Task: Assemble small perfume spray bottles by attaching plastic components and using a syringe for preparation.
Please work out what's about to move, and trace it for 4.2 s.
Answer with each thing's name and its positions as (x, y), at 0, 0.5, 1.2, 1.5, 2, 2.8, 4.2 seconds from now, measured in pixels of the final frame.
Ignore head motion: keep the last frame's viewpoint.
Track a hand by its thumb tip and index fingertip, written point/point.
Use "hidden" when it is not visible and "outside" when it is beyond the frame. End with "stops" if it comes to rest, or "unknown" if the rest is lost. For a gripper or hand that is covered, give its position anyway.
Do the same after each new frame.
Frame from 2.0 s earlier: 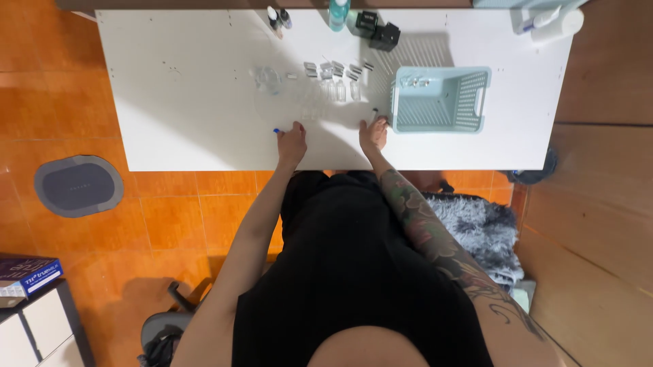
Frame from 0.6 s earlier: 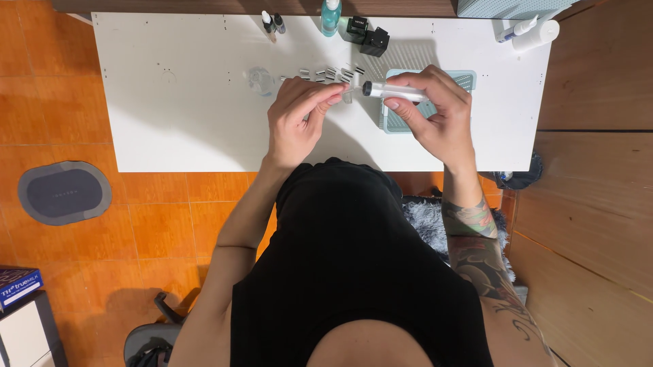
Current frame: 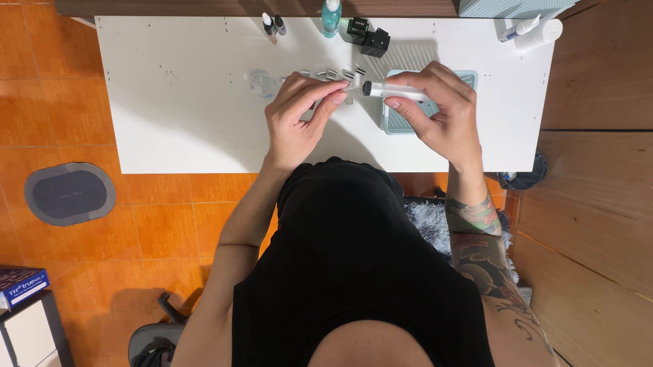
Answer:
clear plastic syringe: (395, 92) (397, 96) (398, 99) (396, 97) (395, 99) (418, 88) (430, 84)
left hand: (341, 91)/(343, 83) (347, 92)/(348, 88) (349, 95)/(356, 92) (352, 96)/(357, 90) (349, 96)/(356, 93) (349, 107)/(350, 80) (348, 95)/(346, 80)
right hand: (388, 98)/(392, 82) (391, 103)/(393, 87) (388, 104)/(390, 89) (386, 104)/(389, 88) (385, 105)/(387, 92) (402, 97)/(412, 75) (420, 90)/(432, 79)

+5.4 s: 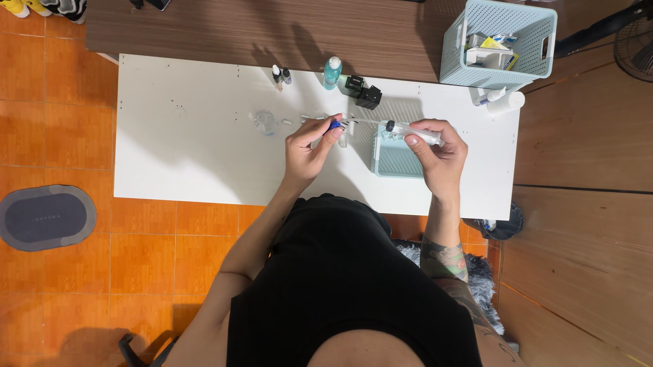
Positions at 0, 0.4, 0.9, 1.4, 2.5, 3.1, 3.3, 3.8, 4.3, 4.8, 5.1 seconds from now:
clear plastic syringe: (414, 133) (416, 132) (411, 134) (381, 138) (349, 143) (350, 137) (350, 137) (350, 138) (351, 139) (354, 140) (359, 137)
blue adapter with thin clear tube: (336, 124) (335, 124) (332, 130) (316, 131) (292, 122) stops
left hand: (340, 130)/(339, 114) (336, 133)/(338, 112) (341, 142)/(333, 112) (367, 161)/(363, 136) (336, 141)/(342, 127) (332, 134)/(338, 124) (331, 134)/(338, 123) (330, 133)/(336, 125) (327, 131)/(332, 125) (323, 129)/(330, 121) (327, 127)/(334, 114)
right hand: (407, 134)/(416, 126) (408, 134)/(416, 126) (403, 135)/(412, 127) (384, 138)/(383, 130) (373, 156)/(380, 153) (382, 154)/(389, 154) (387, 156)/(393, 156) (394, 160)/(401, 159) (400, 163)/(407, 163) (402, 164)/(410, 165) (411, 159)/(420, 159)

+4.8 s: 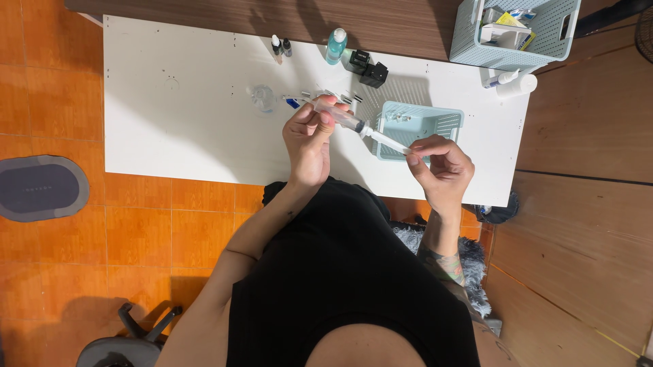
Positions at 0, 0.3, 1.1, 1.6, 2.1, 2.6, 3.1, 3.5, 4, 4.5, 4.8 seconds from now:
clear plastic syringe: (357, 125) (363, 123) (326, 127) (331, 133) (334, 133) (337, 133) (340, 135) stops
blue adapter with thin clear tube: (292, 103) (295, 102) (285, 84) (296, 85) (296, 90) (301, 87) (303, 89) (306, 94) (308, 97) stops
left hand: (325, 113)/(333, 104) (330, 111)/(337, 97) (299, 107)/(308, 79) (313, 110)/(325, 92) (316, 114)/(329, 97) (325, 122)/(337, 99) (329, 123)/(342, 104) (331, 124)/(343, 108) stops
right hand: (407, 153)/(415, 154) (417, 148)/(425, 148) (352, 165)/(355, 159) (341, 172)/(339, 170) (344, 170)/(340, 171) (346, 168)/(341, 168) (348, 168)/(344, 169) (349, 167)/(345, 165) stops

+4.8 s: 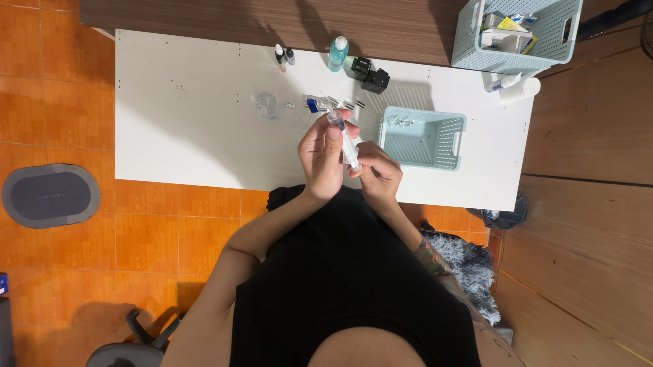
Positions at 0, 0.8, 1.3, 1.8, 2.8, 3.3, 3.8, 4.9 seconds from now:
clear plastic syringe: (345, 139) (346, 138) (347, 140) (348, 141) (362, 141) (384, 138) (380, 145) (349, 147)
blue adapter with thin clear tube: (312, 105) (312, 108) (313, 109) (314, 111) (309, 132) (311, 129) (313, 135) (296, 139)
left hand: (335, 128)/(347, 113) (335, 128)/(347, 114) (335, 130)/(347, 115) (337, 130)/(349, 115) (343, 134)/(347, 124) (336, 130)/(347, 122) (339, 139)/(348, 139) (323, 142)/(332, 128)
right hand: (352, 168)/(347, 166) (353, 166)/(348, 164) (355, 166)/(349, 165) (356, 167)/(351, 165) (381, 158)/(395, 140) (397, 144)/(400, 135) (392, 150)/(393, 145) (366, 154)/(370, 141)

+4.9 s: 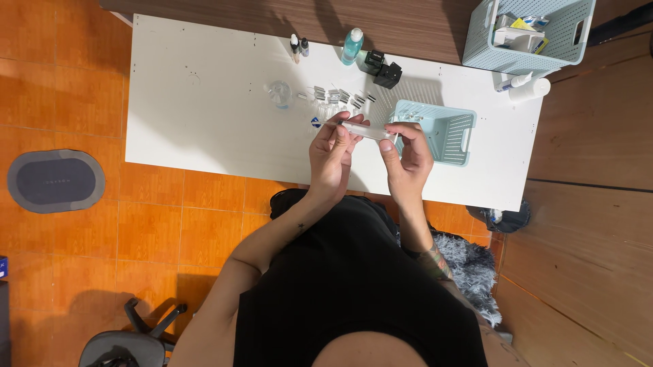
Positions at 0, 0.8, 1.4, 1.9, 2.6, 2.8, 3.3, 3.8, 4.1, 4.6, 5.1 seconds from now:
clear plastic syringe: (366, 131) (353, 124) (347, 123) (348, 125) (355, 128) (355, 127) (355, 124) (357, 125) stops
blue adapter with thin clear tube: (315, 122) (308, 113) stops
left hand: (341, 126)/(349, 114) (338, 122)/(349, 109) (332, 121)/(342, 111) (332, 123)/(340, 111) (338, 125)/(346, 113) (338, 124)/(345, 113) (336, 122)/(343, 111) (336, 121)/(341, 109) stops
right hand: (384, 137)/(387, 125) (373, 133)/(379, 125) (369, 133)/(375, 129) (372, 135)/(377, 132) (386, 138)/(391, 137) (387, 138)/(392, 137) (391, 136)/(395, 137) (396, 137)/(400, 138) (399, 138)/(404, 140) (405, 140)/(409, 141) (408, 141)/(412, 142)

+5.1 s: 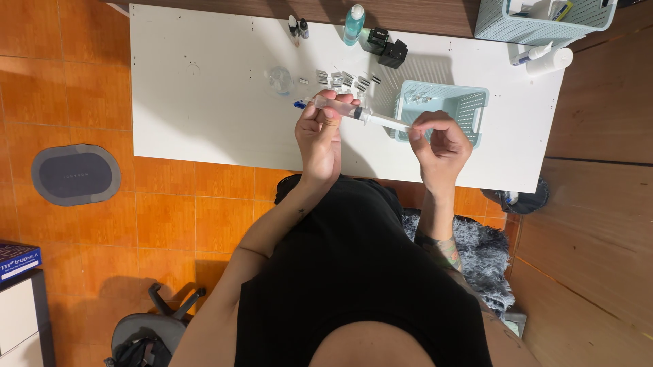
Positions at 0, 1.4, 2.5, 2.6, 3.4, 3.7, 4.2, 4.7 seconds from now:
clear plastic syringe: (360, 113) (409, 87) (416, 87) (416, 86) (423, 83) stops
blue adapter with thin clear tube: (299, 104) (358, 107) (362, 117) (361, 116) (357, 127) (359, 128) hidden hidden
left hand: (327, 109)/(334, 96) (374, 110)/(372, 99) (377, 112)/(379, 115) (376, 112)/(378, 114) (381, 114)/(385, 117) stops
right hand: (410, 127)/(414, 128) (386, 96)/(391, 80) (402, 95)/(400, 84) (403, 94)/(400, 84) (414, 90)/(406, 80) (418, 90)/(409, 80) stops

